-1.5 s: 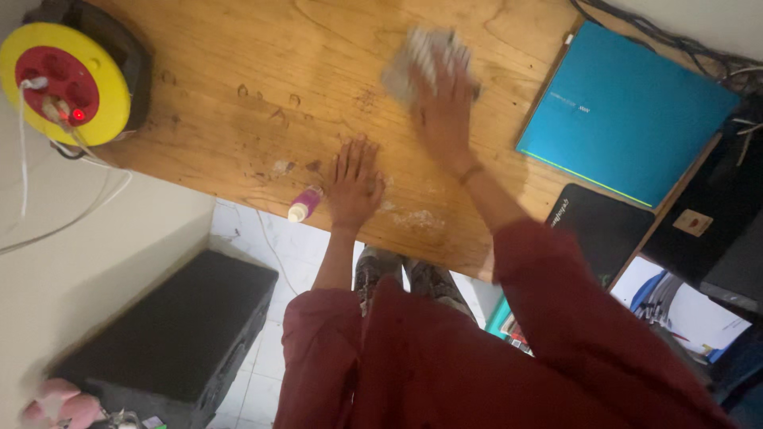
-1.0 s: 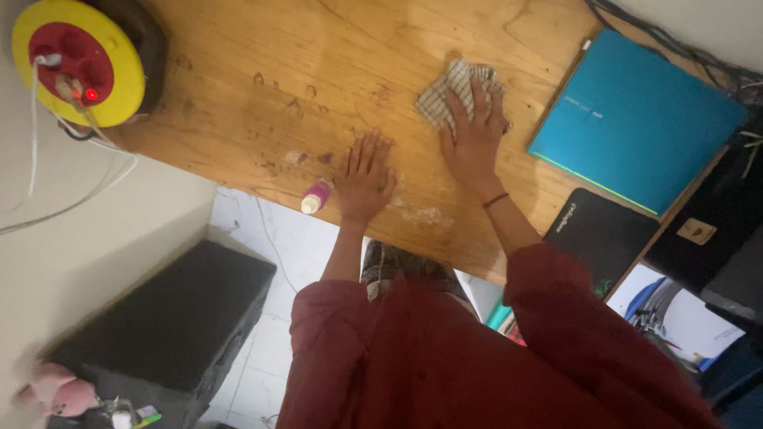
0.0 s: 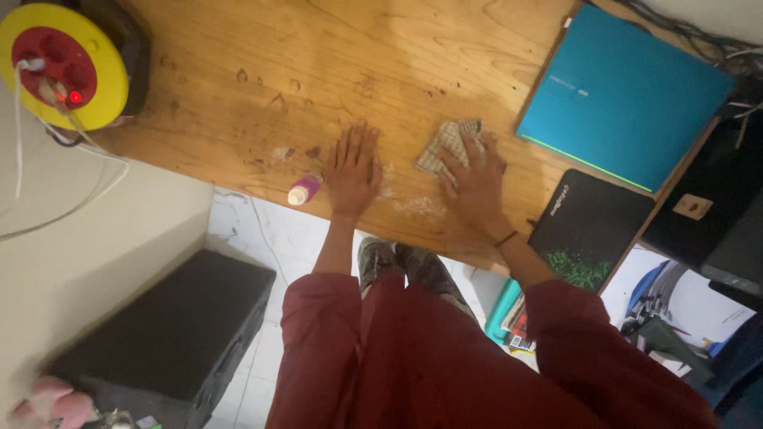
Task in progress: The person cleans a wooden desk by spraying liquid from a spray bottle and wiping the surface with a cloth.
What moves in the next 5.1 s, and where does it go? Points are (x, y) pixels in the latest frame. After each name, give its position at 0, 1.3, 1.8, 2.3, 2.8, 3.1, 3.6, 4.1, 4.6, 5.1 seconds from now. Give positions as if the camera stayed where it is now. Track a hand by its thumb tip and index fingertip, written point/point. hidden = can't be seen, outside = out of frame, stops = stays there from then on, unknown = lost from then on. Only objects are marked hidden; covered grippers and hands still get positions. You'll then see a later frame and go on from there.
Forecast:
checkered cloth: (455, 150) (411, 92) outside outside (396, 16) outside outside outside (395, 149) (362, 172)
purple spray bottle with white nozzle: (304, 189) (304, 189) (304, 189) (304, 189) (304, 189) (304, 189) (304, 189) (304, 189) (304, 189) (282, 175)
left hand: (375, 160)/(373, 129) (442, 141)/(445, 109) (427, 21)/outside outside (411, 55)/(422, 21) (439, 15)/outside outside outside (425, 165)/(414, 136) (383, 202)/(371, 192)
right hand: (442, 174)/(441, 148) (479, 66)/(485, 38) (477, 61)/(487, 28) (471, 42)/(482, 9) (468, 44)/(477, 14) (468, 45)/(477, 15) (467, 44)/(478, 12) (466, 44)/(478, 13) (467, 54)/(473, 20) (285, 207)/(256, 175)

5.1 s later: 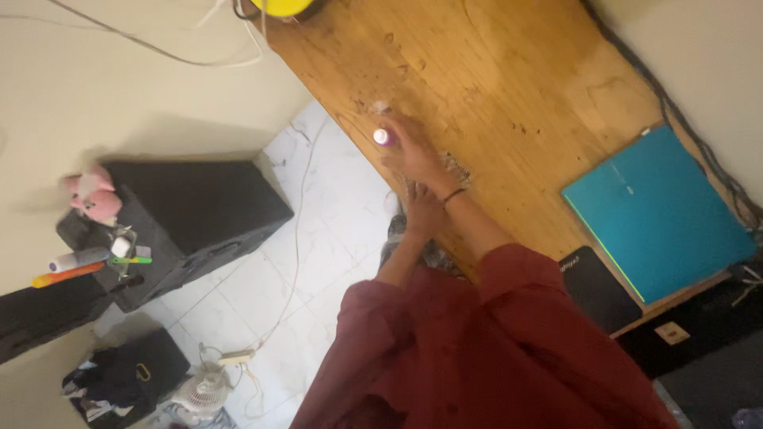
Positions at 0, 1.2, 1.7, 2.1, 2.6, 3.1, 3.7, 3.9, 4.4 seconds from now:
checkered cloth: (444, 175) (412, 63) (440, 21) (438, 22) (443, 17) (443, 20) (574, 3) (552, 83) (588, 43)
purple spray bottle with white nozzle: (385, 137) (530, 139) (571, 91) (569, 80) (573, 82) (576, 95) (588, 142) (608, 139) (598, 127)
left hand: (445, 208)/(439, 195) (425, 90)/(436, 53) (448, 54)/(466, 18) (447, 53)/(464, 17) (452, 52)/(468, 17) (451, 53)/(468, 19) (578, 42)/(607, 0) (543, 107)/(578, 84) (562, 102)/(597, 84)
right hand: (386, 159)/(386, 122) (537, 115)/(577, 92) (570, 70)/(609, 51) (569, 55)/(605, 37) (573, 63)/(615, 34) (580, 77)/(614, 50) (593, 116)/(639, 107) (615, 117)/(664, 103) (608, 108)/(659, 83)

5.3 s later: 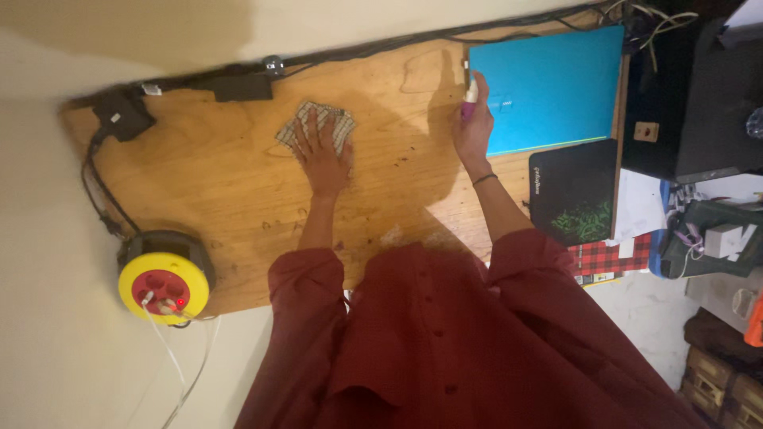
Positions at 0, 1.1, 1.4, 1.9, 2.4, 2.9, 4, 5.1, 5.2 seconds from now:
checkered cloth: (316, 131) (411, 109) (452, 141) (342, 219) (327, 260) (276, 272) (245, 268) (338, 183) (307, 201)
purple spray bottle with white nozzle: (470, 104) (544, 138) (513, 143) (448, 180) (380, 179) (331, 173) (334, 170) (406, 71) (411, 75)
left hand: (347, 139)/(330, 116) (435, 133)/(431, 101) (486, 162)/(482, 134) (371, 205)/(344, 196) (354, 251)/(327, 245) (304, 266)/(279, 256) (274, 259)/(249, 251) (365, 185)/(348, 164) (341, 200)/(325, 180)
right hand: (462, 107)/(479, 74) (536, 140)/(556, 110) (507, 148)/(515, 117) (445, 189)/(436, 165) (373, 189)/(358, 168) (323, 184)/(308, 159) (326, 177)/(309, 161) (381, 85)/(394, 61) (384, 94)/(392, 75)

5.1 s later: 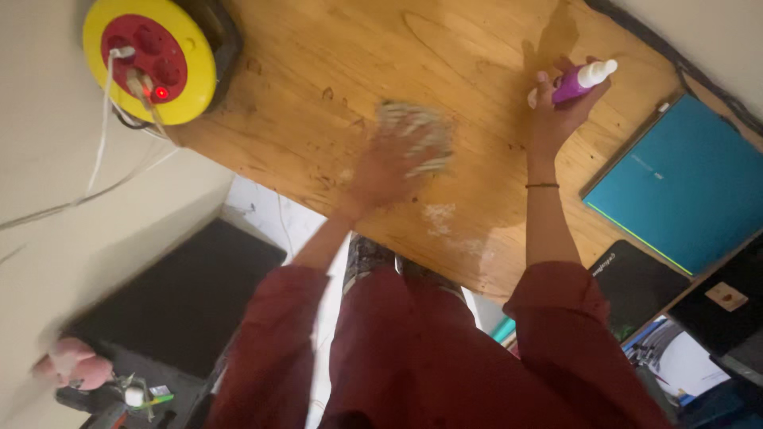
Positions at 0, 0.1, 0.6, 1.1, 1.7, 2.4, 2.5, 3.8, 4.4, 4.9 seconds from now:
checkered cloth: (415, 136) (371, 128) (435, 149) (456, 132) (451, 118) (450, 175) (474, 185) (431, 151) (408, 202) (413, 225)
purple spray bottle with white nozzle: (572, 83) (567, 90) (552, 107) (550, 87) stops
left hand: (437, 160)/(443, 127) (404, 155)/(407, 122) (449, 171)/(462, 140) (449, 157)/(457, 130) (308, 128)/(294, 99) (308, 125)/(295, 97) (306, 123)/(293, 96) (316, 164)/(305, 134) (308, 164)/(301, 140) (306, 164)/(297, 139)
right hand: (542, 76)/(584, 65) (532, 87)/(557, 75) (528, 115)/(579, 90) (454, 169)/(459, 141) (433, 137)/(447, 110) (427, 202)/(432, 177) (450, 201)/(462, 177) (410, 163)/(416, 143) (395, 225)/(395, 204) (402, 246)/(401, 224)

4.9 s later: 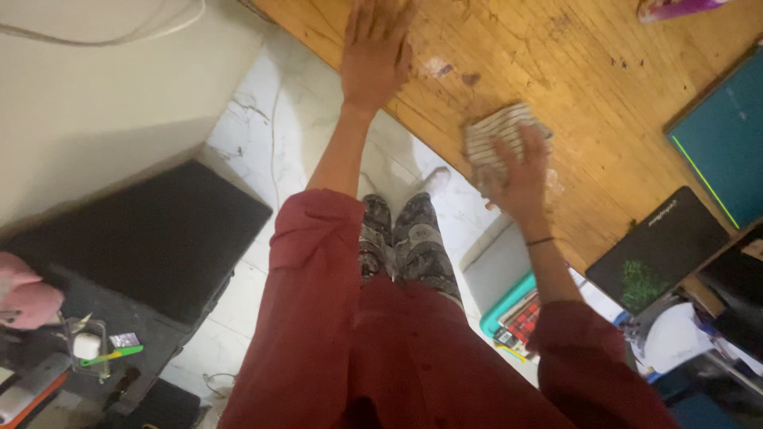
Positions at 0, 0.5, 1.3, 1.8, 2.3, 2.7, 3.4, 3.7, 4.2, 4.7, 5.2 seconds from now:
checkered cloth: (507, 143) (461, 129) outside outside outside outside (548, 19) outside outside outside outside
left hand: (408, 40)/outside (403, 35)/outside (406, 26)/outside (407, 23)/outside (407, 27)/outside (407, 26)/outside outside outside outside stops
right hand: (484, 169)/(494, 139) (444, 166)/(445, 136) outside outside outside outside (522, 46)/(532, 8) outside outside outside outside

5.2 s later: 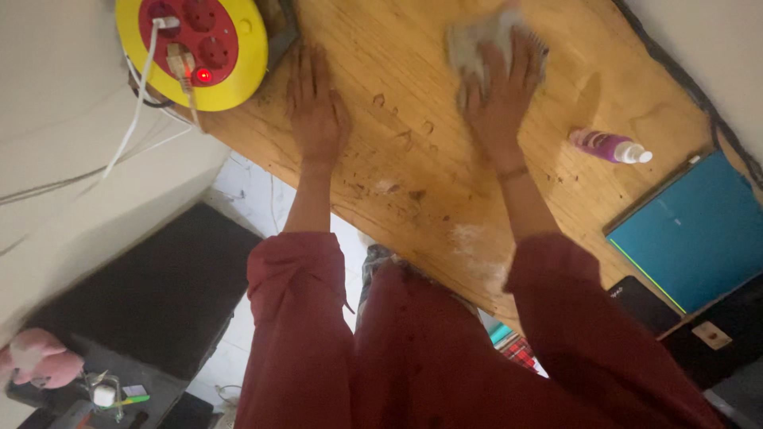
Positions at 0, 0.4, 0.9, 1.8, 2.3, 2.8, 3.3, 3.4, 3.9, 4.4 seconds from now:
checkered cloth: (496, 50) (454, 73) (505, 47) outside outside outside (481, 98) (475, 90) (417, 126) (378, 134)
left hand: (331, 92)/(317, 46) (334, 89)/(315, 41) (329, 89)/(307, 42) (330, 77)/(305, 37) (330, 71)/(304, 32) (331, 71)/(300, 26) (323, 79)/(296, 38) (330, 90)/(301, 51) (439, 175)/(421, 138) (415, 164)/(391, 140)
right hand: (473, 76)/(484, 48) (432, 103)/(441, 73) (472, 68)/(495, 40) outside outside (340, 16)/outside (450, 113)/(472, 85) (445, 112)/(474, 83) (494, 152)/(497, 126) (489, 155)/(495, 124)

